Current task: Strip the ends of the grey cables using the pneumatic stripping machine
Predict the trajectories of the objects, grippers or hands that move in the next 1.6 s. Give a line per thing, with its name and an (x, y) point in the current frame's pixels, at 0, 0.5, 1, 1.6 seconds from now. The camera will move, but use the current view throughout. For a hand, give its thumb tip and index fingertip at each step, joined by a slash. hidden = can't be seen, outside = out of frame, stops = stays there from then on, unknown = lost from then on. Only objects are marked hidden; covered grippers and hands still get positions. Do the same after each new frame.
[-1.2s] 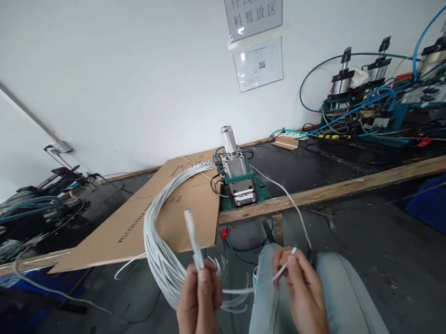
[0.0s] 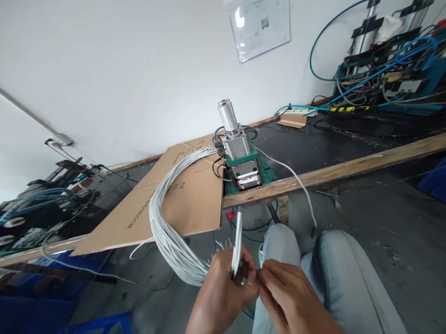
bunch of grey cable ends: (237, 252) (240, 253) (221, 251) (223, 249)
left hand: (250, 278)/(251, 277) (256, 268)/(254, 275) (244, 253)/(243, 267) (244, 252)/(245, 261)
right hand: (261, 280)/(261, 299) (260, 273)/(263, 292) (248, 266)/(247, 289) (247, 265)/(249, 290)

